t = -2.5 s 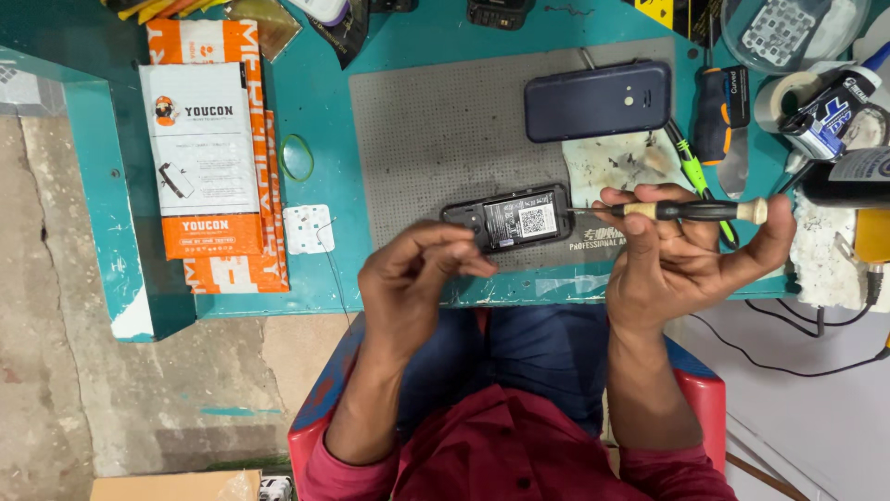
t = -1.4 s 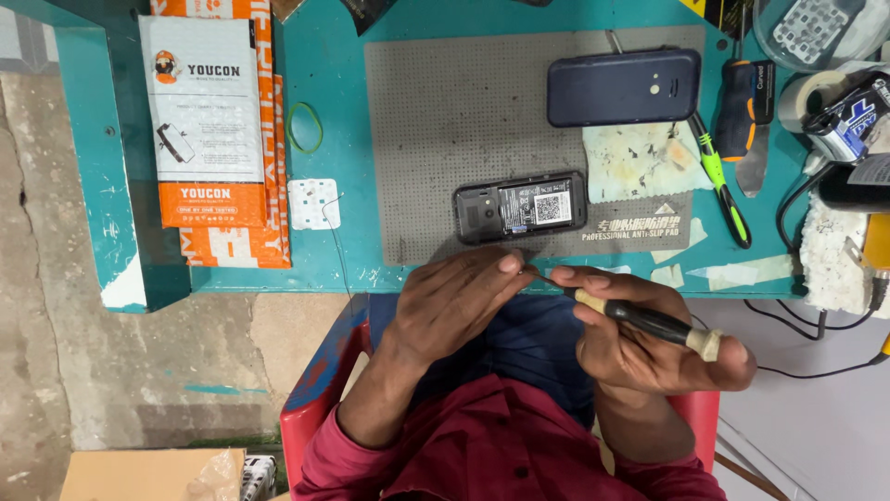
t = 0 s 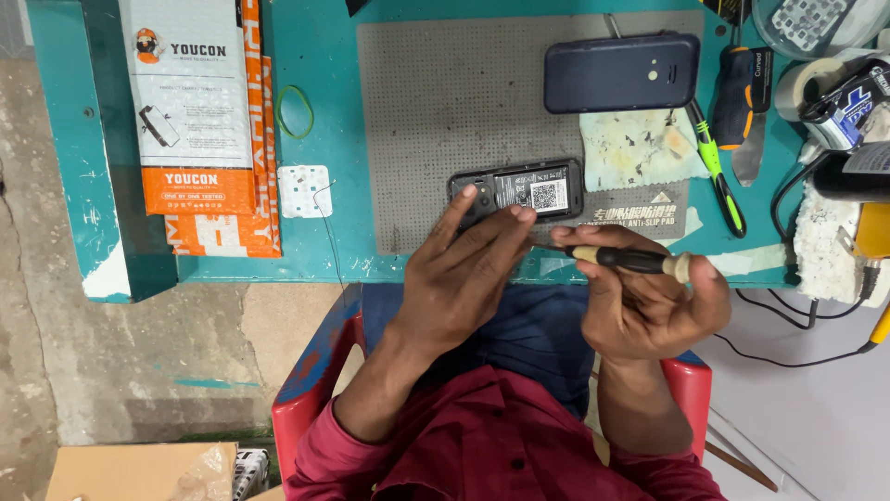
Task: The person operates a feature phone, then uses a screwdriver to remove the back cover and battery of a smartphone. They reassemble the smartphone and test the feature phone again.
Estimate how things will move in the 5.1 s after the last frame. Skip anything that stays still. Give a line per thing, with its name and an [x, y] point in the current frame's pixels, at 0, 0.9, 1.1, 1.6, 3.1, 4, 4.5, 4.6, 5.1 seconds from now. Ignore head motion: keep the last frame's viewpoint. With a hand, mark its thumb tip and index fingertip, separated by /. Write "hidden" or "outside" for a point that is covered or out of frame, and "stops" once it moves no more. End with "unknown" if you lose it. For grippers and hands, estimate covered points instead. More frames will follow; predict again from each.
black and cream precision screwdriver: [622, 259] [658, 252] [659, 257] [658, 255] [659, 314] [623, 292] [605, 252] [600, 249] [590, 243]
left hand: [523, 245]/[525, 210] [533, 242]/[532, 237] [536, 238]/[532, 236] [540, 225]/[530, 217] [517, 263]/[491, 232] [542, 252]/[533, 224] [503, 239]/[526, 188] [503, 235]/[527, 183] [497, 234]/[509, 172]
right hand: [597, 251]/[702, 258] [625, 249]/[735, 257] [629, 252]/[738, 261] [631, 253]/[738, 259] [610, 315]/[764, 336] [584, 299]/[681, 315] [576, 251]/[672, 255] [572, 252]/[662, 255] [573, 247]/[644, 246]

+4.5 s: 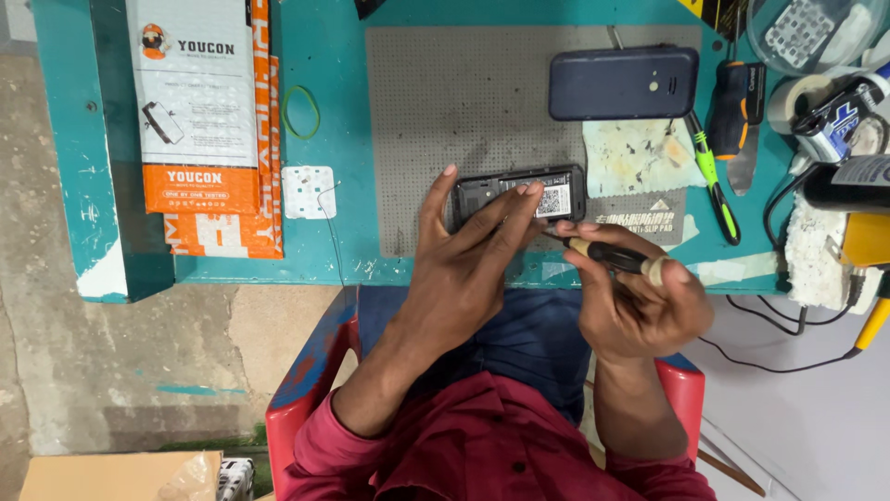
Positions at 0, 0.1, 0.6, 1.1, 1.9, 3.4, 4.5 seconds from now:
black and cream precision screwdriver: [608, 255] [603, 251] [593, 246] [583, 248] [585, 229] [579, 231] [579, 227]
left hand: [504, 241]/[531, 191] [504, 238]/[531, 186] [497, 236]/[514, 175] [499, 240]/[508, 179] [523, 251]/[529, 223] [490, 232]/[483, 199] [494, 231]/[484, 195]
right hand: [577, 254]/[676, 258] [573, 255]/[666, 258] [573, 250]/[649, 248] [565, 249]/[623, 250] [564, 232]/[630, 217] [568, 235]/[612, 219] [563, 236]/[614, 214]

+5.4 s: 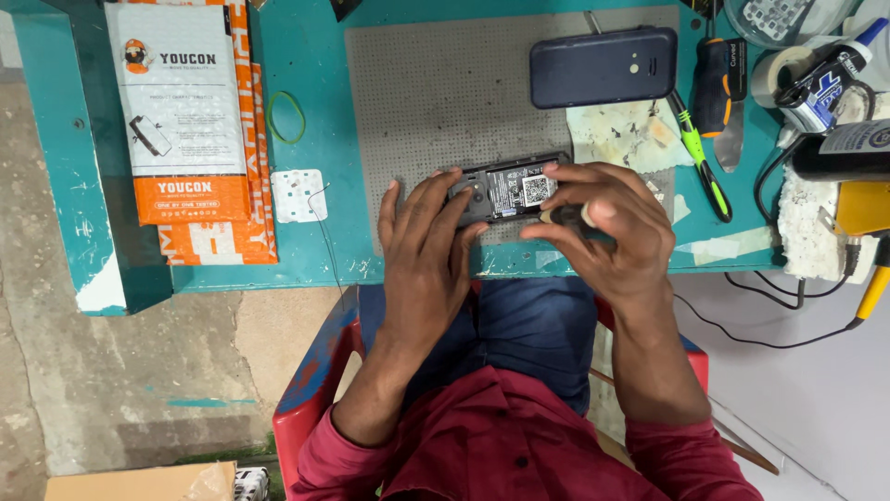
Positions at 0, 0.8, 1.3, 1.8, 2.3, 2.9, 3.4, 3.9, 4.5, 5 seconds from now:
black and cream precision screwdriver: [569, 216] [562, 219] [561, 224] [563, 221] [604, 230] [578, 218] [548, 225] [566, 220] [561, 221] [570, 227]
right hand: [526, 228]/[590, 194] [531, 226]/[585, 211] [547, 222]/[579, 204] [528, 227]/[588, 203] [563, 229]/[663, 229] [557, 223]/[617, 205] [547, 221]/[550, 223] [511, 227]/[586, 218] [524, 225]/[585, 206] [533, 224]/[612, 218]

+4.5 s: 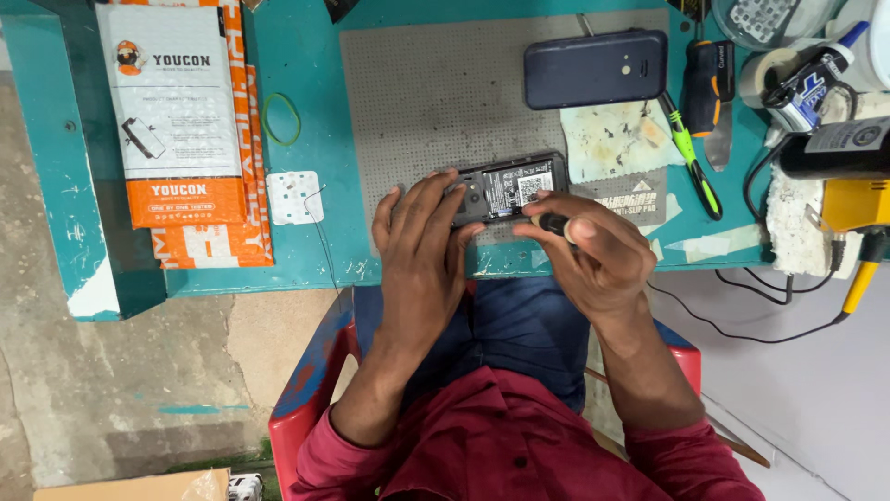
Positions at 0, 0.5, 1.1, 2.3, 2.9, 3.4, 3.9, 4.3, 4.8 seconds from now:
dark keypad feature phone: [503, 189] [508, 192] [522, 191] [497, 137] [434, 117] [437, 123] [438, 124] [437, 126] [435, 136]
black and cream precision screwdriver: [553, 224] [563, 230] [675, 151] [576, 281] [576, 281] [607, 215] [635, 183] stops
navy blue phone back cover: [595, 70] [595, 70] [595, 70] [595, 70] [595, 70] [595, 70] [595, 70] [602, 62] [572, 132]
left hand: [476, 227]/[459, 189] [480, 228]/[458, 183] [504, 233]/[473, 177] [481, 182]/[460, 104] [428, 146]/[401, 83] [448, 160]/[404, 89] [449, 167]/[403, 95] [450, 166]/[401, 95] [455, 178]/[416, 91]
right hand: [518, 231]/[577, 209] [527, 230]/[603, 221] [636, 177]/[683, 84] [505, 182]/[495, 114] [571, 288]/[565, 235] [608, 230]/[611, 208] [672, 119]/[702, 74] [646, 71]/[695, 35] [621, 77]/[643, 19]

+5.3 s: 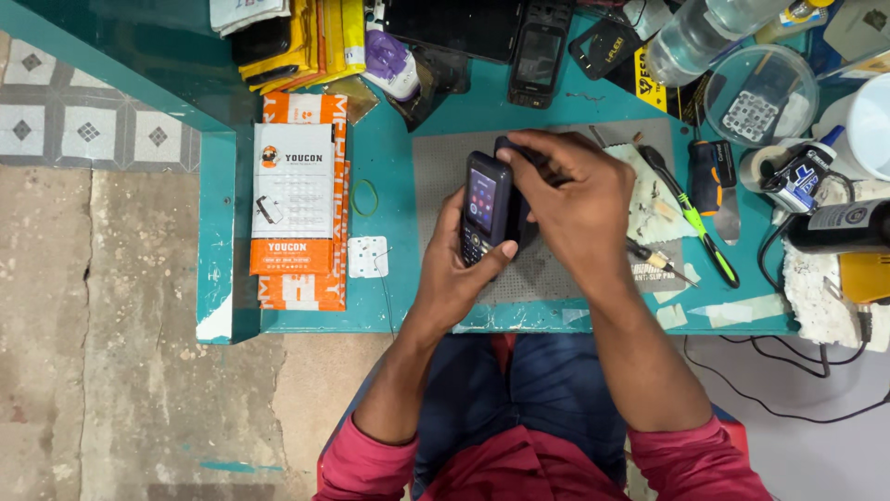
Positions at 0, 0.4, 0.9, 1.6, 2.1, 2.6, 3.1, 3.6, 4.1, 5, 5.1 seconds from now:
dark keypad feature phone: [483, 209] [485, 212] [484, 233] [499, 236] [521, 254] [514, 261] [495, 247] [531, 244] stops
navy blue phone back cover: [512, 195] [515, 198] [497, 232] [507, 236] hidden hidden hidden hidden hidden hidden hidden
left hand: [516, 246]/[482, 184] [519, 248]/[485, 181] [494, 263]/[508, 214] [515, 275]/[512, 204] [496, 250]/[498, 228] [493, 259]/[493, 227] [474, 242]/[478, 218] [507, 248]/[504, 214] [513, 265]/[501, 214] stops
right hand: [511, 155]/[516, 136] [511, 157]/[510, 143] [503, 283]/[506, 198] [506, 297]/[511, 232] [547, 269]/[548, 232] [540, 260]/[538, 232] [570, 268]/[573, 233] [548, 274]/[541, 225] [553, 271]/[549, 219] stops

